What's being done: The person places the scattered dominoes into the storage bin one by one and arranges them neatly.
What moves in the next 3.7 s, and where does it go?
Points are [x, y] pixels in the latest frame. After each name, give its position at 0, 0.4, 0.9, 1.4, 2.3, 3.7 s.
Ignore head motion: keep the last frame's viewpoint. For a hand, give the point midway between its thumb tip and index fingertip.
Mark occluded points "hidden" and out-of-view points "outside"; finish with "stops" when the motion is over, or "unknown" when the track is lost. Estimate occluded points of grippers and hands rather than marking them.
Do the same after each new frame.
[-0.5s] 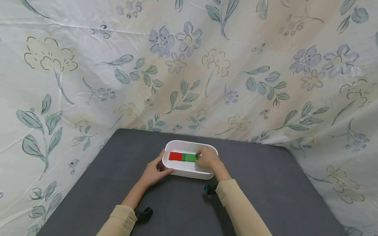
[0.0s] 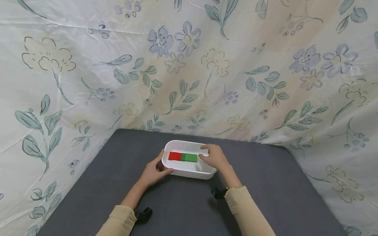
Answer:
yellow domino: hidden [228, 187] [228, 187] [228, 188] [231, 182] [206, 153]
right hand: [201, 153] [217, 157] [229, 174] [231, 185] [233, 185] [209, 156]

